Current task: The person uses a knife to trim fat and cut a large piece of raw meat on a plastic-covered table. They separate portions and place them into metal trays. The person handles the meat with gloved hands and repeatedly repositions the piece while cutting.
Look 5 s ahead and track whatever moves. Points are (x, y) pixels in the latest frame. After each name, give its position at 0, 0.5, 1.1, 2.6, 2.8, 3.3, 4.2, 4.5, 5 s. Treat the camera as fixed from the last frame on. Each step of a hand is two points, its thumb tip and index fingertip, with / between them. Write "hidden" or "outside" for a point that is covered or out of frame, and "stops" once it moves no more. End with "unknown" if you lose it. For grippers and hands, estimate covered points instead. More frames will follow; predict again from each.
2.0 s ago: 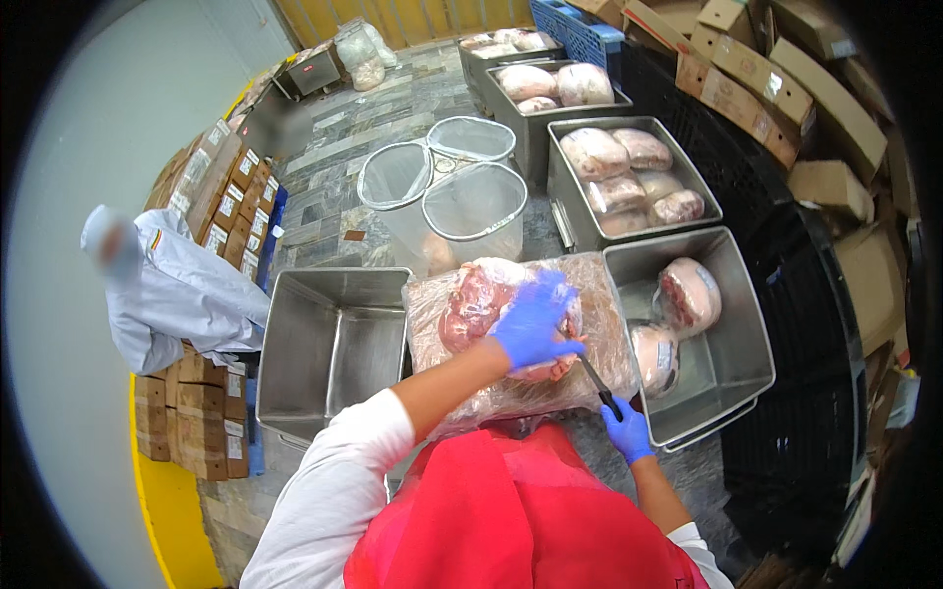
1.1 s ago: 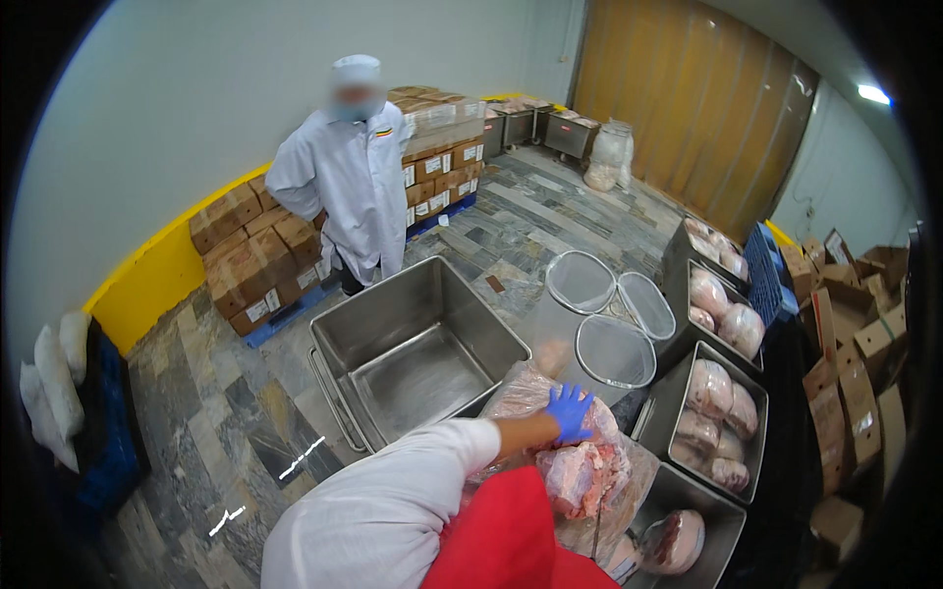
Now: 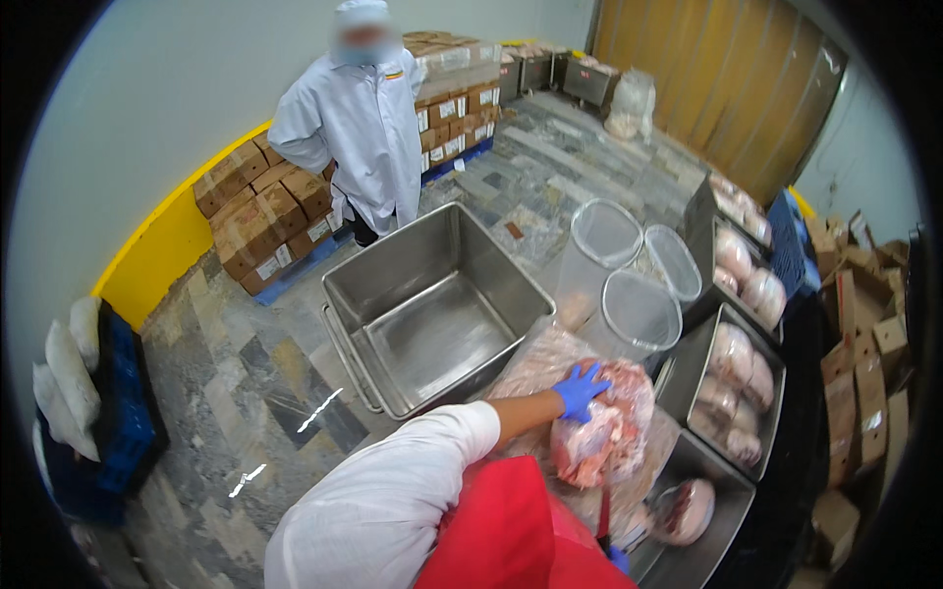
black-handled knife: (604, 515) (608, 510) (599, 539) (588, 461) (604, 457) (575, 457) (587, 482) (580, 486) (612, 447)
unwrapped piece of raw meat: (601, 423) (580, 413) stops
left hand: (570, 414)/(590, 378) (577, 470)/(595, 451) (546, 440)/(557, 417) (539, 389)/(543, 371) (549, 406)/(564, 382) (564, 391)/(566, 383) (592, 411)/(582, 417) (595, 344)/(595, 341) (548, 385)/(538, 361)
right hand: (593, 541)/(594, 545) (584, 551)/(580, 559) (590, 562)/(596, 557) (598, 514)/(608, 493) (618, 502)/(623, 482) (568, 511)/(584, 492) (575, 531)/(593, 516) (574, 533)/(591, 514) (640, 482)/(640, 465)

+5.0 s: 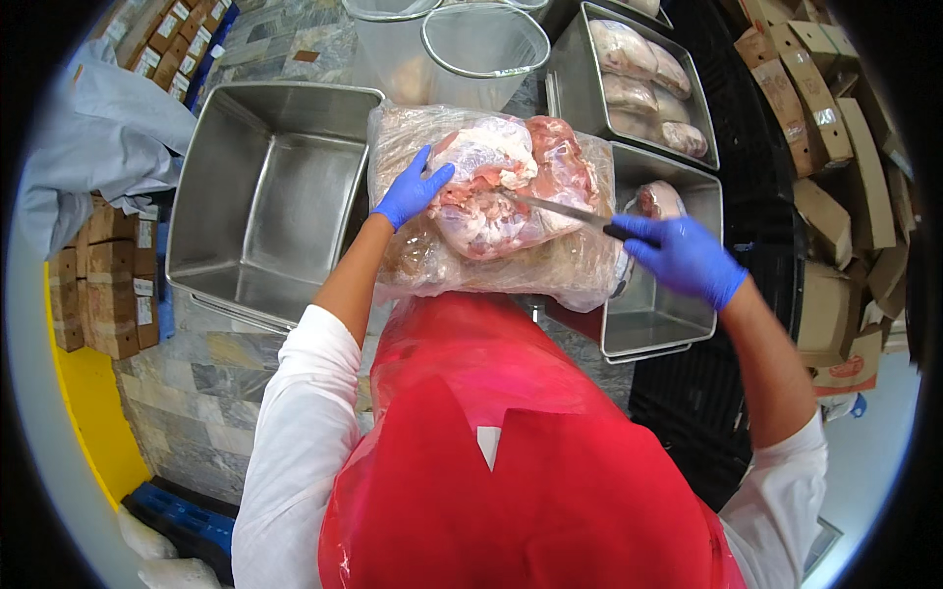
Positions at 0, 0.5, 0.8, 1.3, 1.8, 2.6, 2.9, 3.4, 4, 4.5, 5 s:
black-handled knife: (572, 214) (571, 231) (547, 238) (549, 244) (563, 290) (564, 203) (552, 239) (559, 262) (570, 273) (563, 271) (574, 222)
left hand: (452, 169)/(427, 148) (445, 182)/(434, 162) (469, 208)/(460, 197) (501, 140)/(491, 146) (493, 17)/(488, 12) (450, 172)/(441, 152) (448, 170)/(438, 151) (482, 206)/(470, 195) (476, 192)/(474, 201) (469, 186)/(469, 193) (481, 137)/(473, 121)
right hand: (631, 248)/(620, 223) (618, 282)/(607, 251) (581, 289)/(580, 267) (590, 298)/(593, 276) (610, 345)/(614, 315) (603, 223)/(590, 203) (586, 297)/(581, 262) (599, 322)/(602, 291) (610, 332)/(615, 301) (606, 327)/(610, 295) (626, 258)/(616, 234)

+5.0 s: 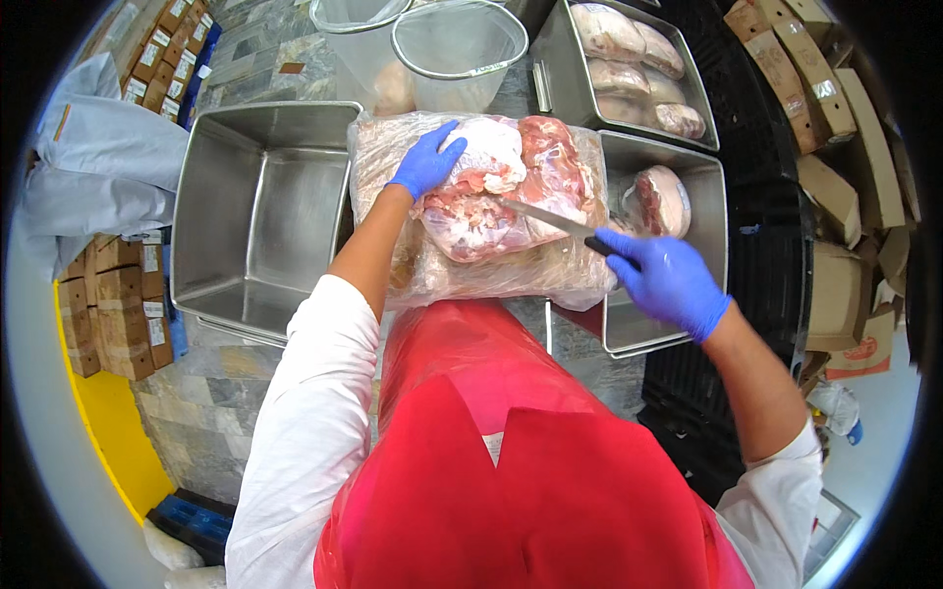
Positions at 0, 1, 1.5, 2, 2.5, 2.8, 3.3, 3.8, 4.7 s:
black-handled knife: (563, 224) (569, 270) (588, 314) (581, 209) (586, 223) stops
unwrapped piece of raw meat: (504, 187) (515, 193) (516, 190) (499, 190) (535, 200) (530, 195) (515, 192) (509, 187) (491, 193)
left hand: (464, 142)/(457, 125) (474, 173)/(455, 173) (432, 166)/(418, 144) (438, 115)/(414, 94) (432, 105)/(421, 110) (430, 106)/(422, 116) (407, 111)/(388, 131) (395, 120)/(386, 134) (376, 144)/(375, 134)
right hand: (615, 263)/(604, 236) (593, 342)/(601, 308) (582, 373)/(598, 356) (583, 248)/(598, 233) (534, 287)/(548, 270) (513, 283)/(528, 262) (510, 262)/(526, 236) (535, 235)/(537, 231) (538, 223)/(542, 207)

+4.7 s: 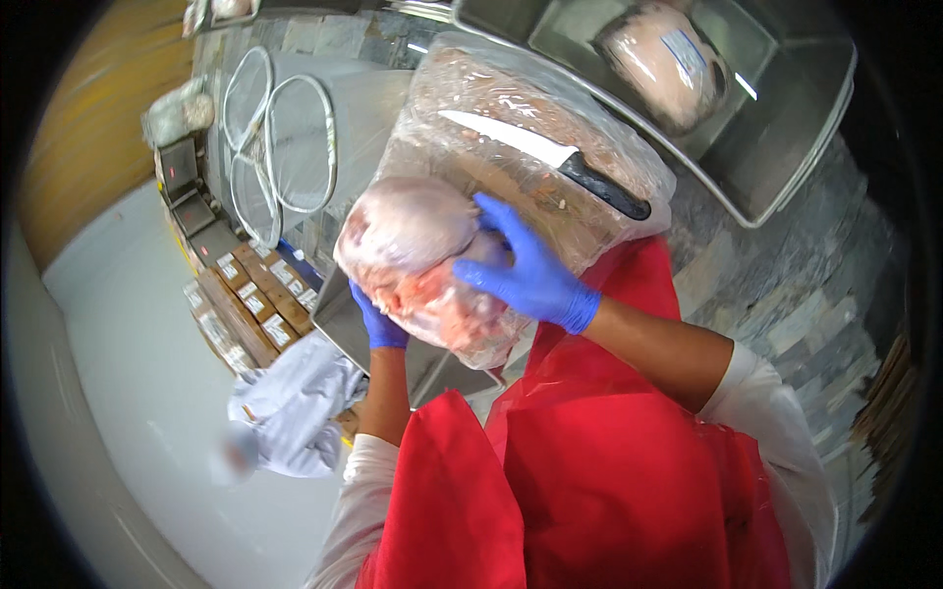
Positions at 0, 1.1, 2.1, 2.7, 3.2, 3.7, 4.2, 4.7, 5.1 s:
unwrapped piece of raw meat: (423, 265) (466, 301) (475, 256) (458, 314) stops
left hand: (365, 277)/(364, 260) (442, 356)/(444, 335) (469, 291)/(487, 276) (391, 284)/(397, 276) (562, 29)/(547, 10) (582, 45)/(573, 51) (569, 32)/(583, 39) (580, 37)/(599, 42) (585, 38)/(605, 38)
right hand: (458, 274)/(478, 203) (392, 325)/(385, 283) (463, 295)/(456, 277) (470, 333)/(470, 311) (717, 93)/(717, 101) (702, 52)/(707, 61) (704, 58)/(692, 69) (727, 67)/(710, 78) (767, 63)/(755, 68)

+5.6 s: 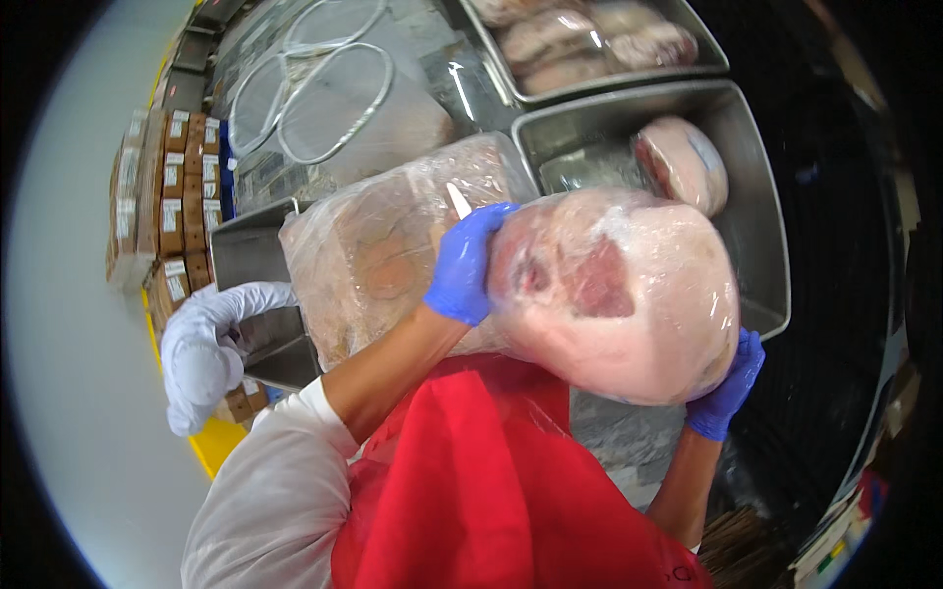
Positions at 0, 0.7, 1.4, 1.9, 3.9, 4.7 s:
plastic-wrapped pork leg with label: (611, 296) (389, 307) (395, 268) (396, 261) (367, 315) (374, 304)
left hand: (496, 217)/(516, 214) (340, 263)/(350, 253) (349, 260)/(325, 234) (380, 307)/(347, 268) (385, 412)/(391, 398) (379, 447)/(386, 435)
right hand: (743, 342)/(732, 326) (449, 322)/(468, 285) (469, 257)/(517, 227) (496, 189)/(512, 190) (441, 354)/(443, 332) (476, 313)/(500, 295)

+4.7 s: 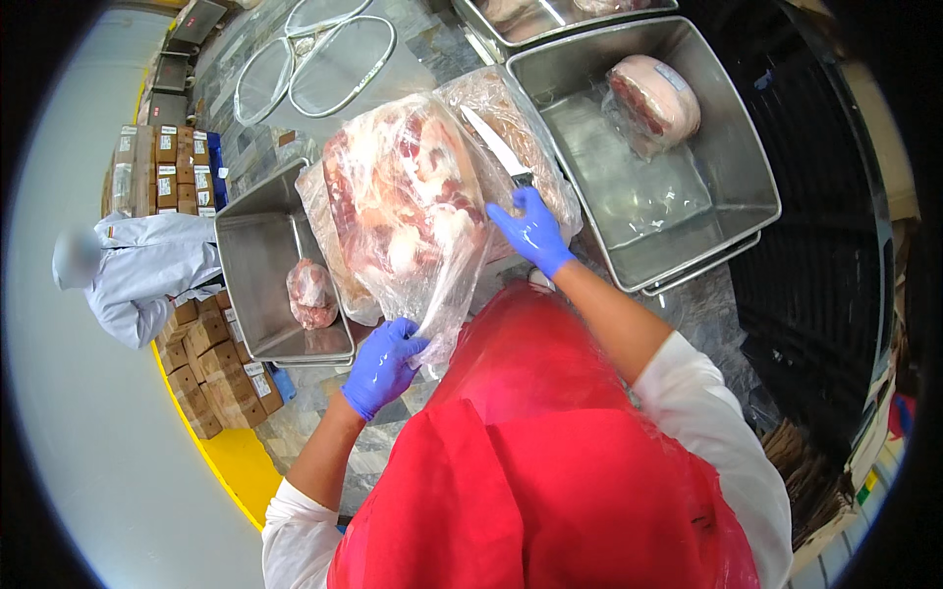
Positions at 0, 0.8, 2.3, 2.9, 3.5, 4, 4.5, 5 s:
plastic-wrapped pork leg with label: (405, 196) (412, 193) (426, 184) (430, 190) (435, 197) (438, 178) (422, 204) (381, 184)
left hand: (417, 360)/(424, 343) (358, 305)/(346, 282) (357, 214)/(372, 206) (368, 265)/(389, 256) (387, 250)/(391, 240) (386, 231)/(393, 233) (371, 237)/(385, 229) (312, 176)/(307, 200)
right hand: (498, 207)/(516, 194) (503, 232)/(511, 230) (567, 196)/(568, 198) (555, 268)/(566, 255) (459, 132)/(474, 119) (479, 136)/(501, 127) (438, 162)/(472, 150) (395, 140)/(402, 156)

